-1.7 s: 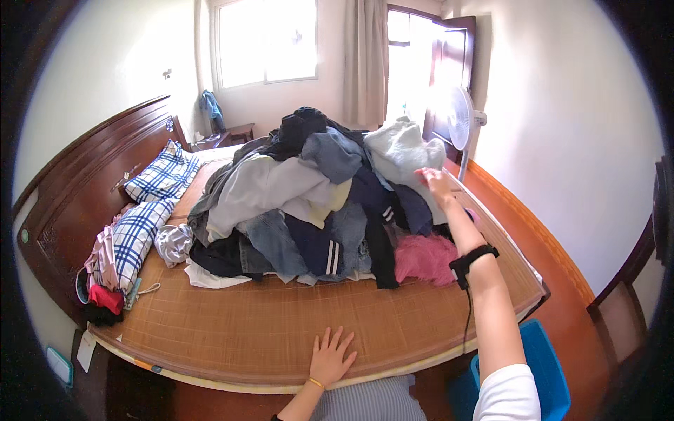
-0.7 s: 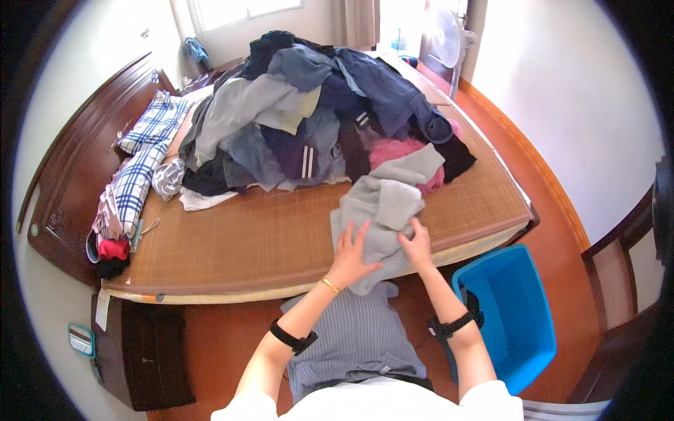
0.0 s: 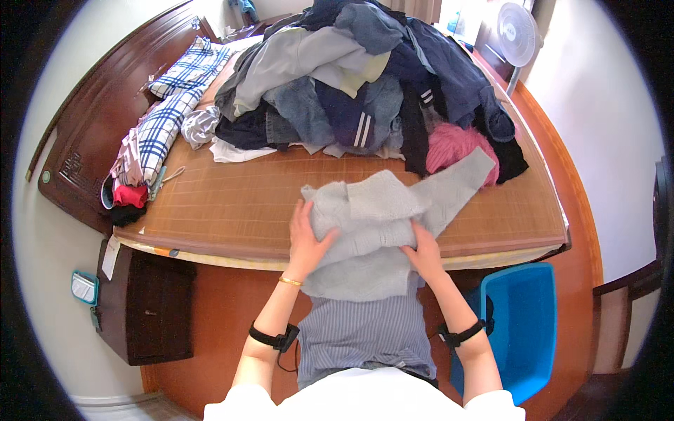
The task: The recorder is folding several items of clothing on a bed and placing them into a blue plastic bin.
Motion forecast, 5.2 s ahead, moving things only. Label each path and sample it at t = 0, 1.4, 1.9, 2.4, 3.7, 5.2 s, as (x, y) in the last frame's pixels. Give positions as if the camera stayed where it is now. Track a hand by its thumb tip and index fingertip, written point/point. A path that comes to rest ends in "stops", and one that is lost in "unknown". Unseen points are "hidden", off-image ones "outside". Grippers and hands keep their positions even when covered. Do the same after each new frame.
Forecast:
left hand: (329, 228)/(311, 207) (280, 222)/(273, 199) (310, 222)/(304, 201) (337, 226)/(328, 207) (329, 208)/(327, 194) (297, 276)/(295, 269)
right hand: (400, 246)/(408, 221) (429, 221)/(433, 193) (422, 223)/(430, 190) (413, 145)/(398, 118) (404, 220)/(408, 202) (425, 323)/(428, 298)

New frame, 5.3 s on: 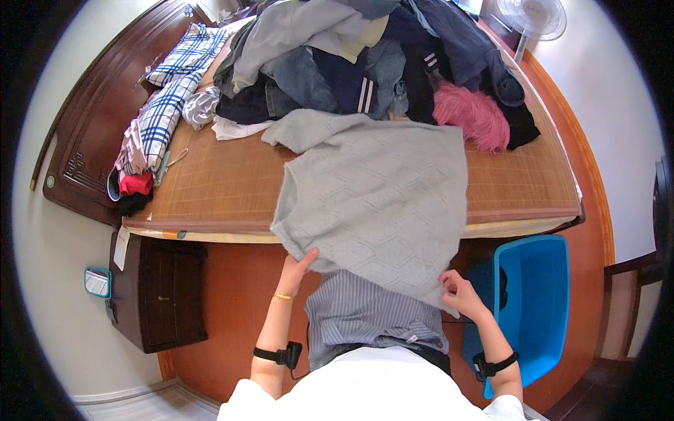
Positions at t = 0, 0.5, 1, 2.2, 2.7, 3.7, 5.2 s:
light grey knit sweater: (374, 202) (374, 226) (376, 193) (379, 201) (373, 172) (387, 198) (394, 195)
left hand: (311, 249)/(309, 242) (297, 286)/(303, 272) (303, 221)/(309, 210) (356, 185)/(353, 186) (322, 128)/(309, 106) (317, 245)/(317, 240) (333, 82)/(319, 66)
right hand: (444, 293)/(445, 276) (487, 325)/(487, 325) (435, 212)/(436, 183) (451, 282)/(453, 266) (464, 155)/(470, 133) (489, 205)/(490, 198) (395, 215)/(395, 220)

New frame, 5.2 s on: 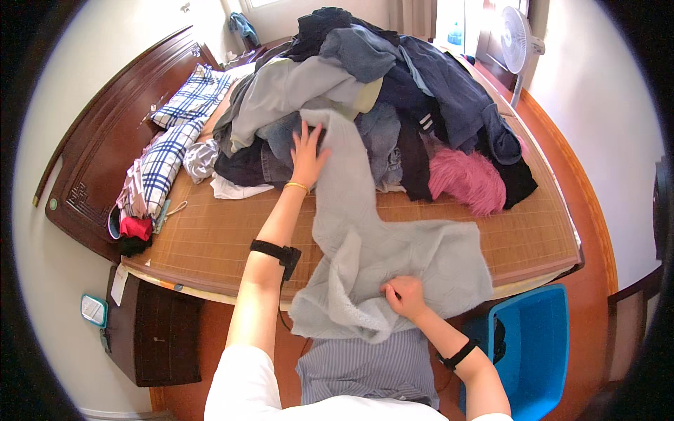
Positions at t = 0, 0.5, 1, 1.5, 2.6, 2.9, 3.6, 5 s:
light grey knit sweater: (384, 265) (381, 273) (378, 274) (386, 272) (370, 269) (371, 268) (385, 270) (381, 268)
left hand: (327, 147)/(313, 129) (323, 257)/(310, 261) (305, 271)/(299, 268) (346, 284)/(333, 257) (298, 223)/(278, 209) (301, 196)/(292, 178) (370, 259)/(371, 235) (356, 273)/(360, 253)
right hand: (386, 285)/(386, 289) (381, 244)/(379, 249) (341, 217)/(339, 201) (465, 237)/(459, 218) (426, 221)/(423, 210) (420, 225)/(420, 215) (430, 243)/(431, 222) (372, 323)/(355, 302)

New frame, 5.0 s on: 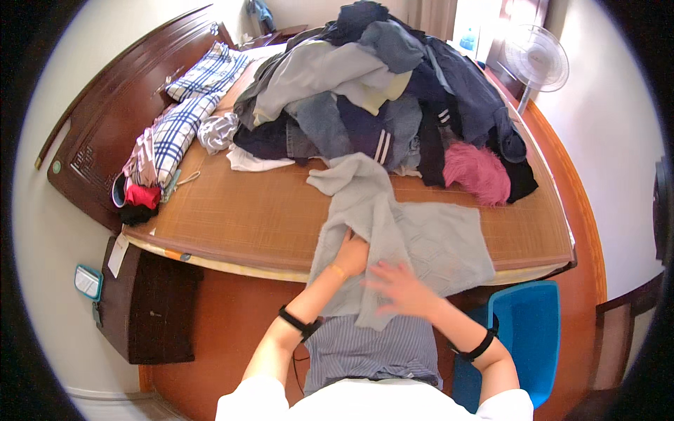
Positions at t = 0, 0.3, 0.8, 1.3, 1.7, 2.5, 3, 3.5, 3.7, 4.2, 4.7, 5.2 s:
light grey knit sweater: (395, 247) (399, 247) (399, 253) (409, 250) (405, 252) (396, 248) (397, 246) (402, 250) (409, 251) (408, 249) (403, 252) (403, 242)
left hand: (369, 253)/(374, 233) (347, 232)/(354, 222) (343, 233)/(351, 227) (381, 189)/(376, 187) (407, 225)/(411, 203) (381, 230)/(381, 205) (386, 231)/(381, 212) (364, 236)/(369, 231) (357, 220)/(364, 207) (356, 217)/(363, 204) (406, 218)/(408, 195) (344, 237)/(332, 212)
right hand: (386, 300)/(372, 277) (383, 311)/(366, 293) (494, 253)/(485, 244) (484, 231)/(494, 207) (438, 220)/(443, 199) (432, 220)/(437, 206) (344, 185)/(337, 175) (488, 213)/(477, 212) (484, 228)/(482, 220) (472, 224)/(478, 206) (425, 225)/(431, 204) (435, 228)/(441, 208)

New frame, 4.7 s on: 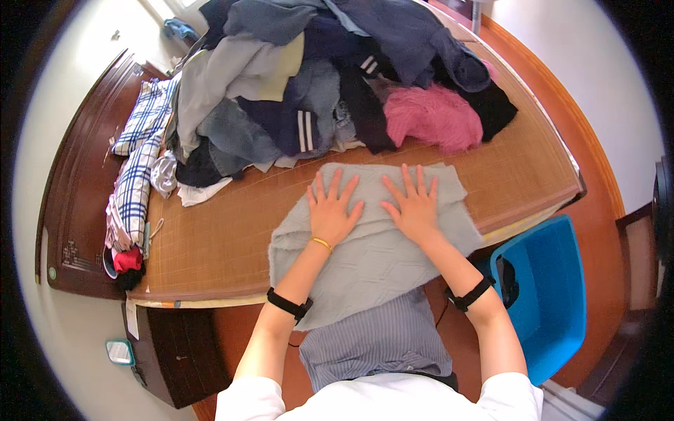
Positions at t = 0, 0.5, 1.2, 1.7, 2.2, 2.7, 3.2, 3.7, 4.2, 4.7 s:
light grey knit sweater: (369, 240) (365, 228) (353, 231) (365, 229) (367, 232) (368, 241) (369, 236) (367, 222) (365, 220) (379, 214)
left hand: (362, 201)/(357, 174) (301, 242)/(279, 221) (286, 289)/(273, 281) (310, 223)/(317, 212) (301, 224)/(308, 204) (301, 227)/(309, 216) (363, 201)/(358, 173) (350, 208)/(340, 180) (297, 260)/(292, 256) (354, 227)/(336, 202)
right hand: (386, 202)/(386, 175) (402, 199)/(402, 175) (332, 228)/(311, 201) (440, 187)/(428, 171) (439, 199)/(422, 179) (451, 248)/(432, 232) (388, 231)/(385, 205) (396, 218)/(395, 194) (310, 226)/(314, 200) (348, 218)/(345, 203)

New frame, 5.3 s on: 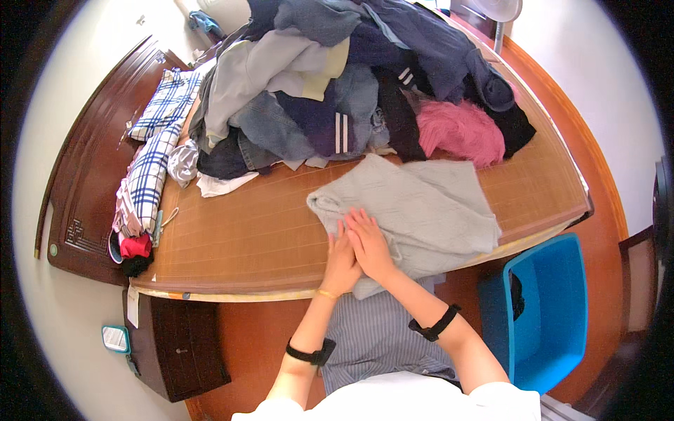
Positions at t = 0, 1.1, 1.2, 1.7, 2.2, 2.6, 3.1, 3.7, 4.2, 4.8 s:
light grey knit sweater: (405, 219) (428, 207) (427, 205) (423, 205) (427, 211) (442, 197) (448, 202) (480, 257) (540, 305) (483, 298)
left hand: (359, 250)/(345, 224) (412, 218)/(408, 182) (411, 215)/(411, 182) (390, 224)/(369, 205) (431, 231)/(430, 201) (476, 222)/(477, 194) (453, 216)/(444, 192) (470, 267)/(470, 250) (481, 312)/(487, 304) (465, 313)/(479, 299)
right hand: (349, 235)/(349, 216) (422, 210)/(416, 197) (410, 225)/(417, 196) (408, 226)/(414, 198) (440, 217)/(421, 216) (475, 217)/(475, 199) (470, 212)/(479, 194) (491, 286)/(481, 261) (542, 318)/(551, 300) (482, 306)/(497, 284)

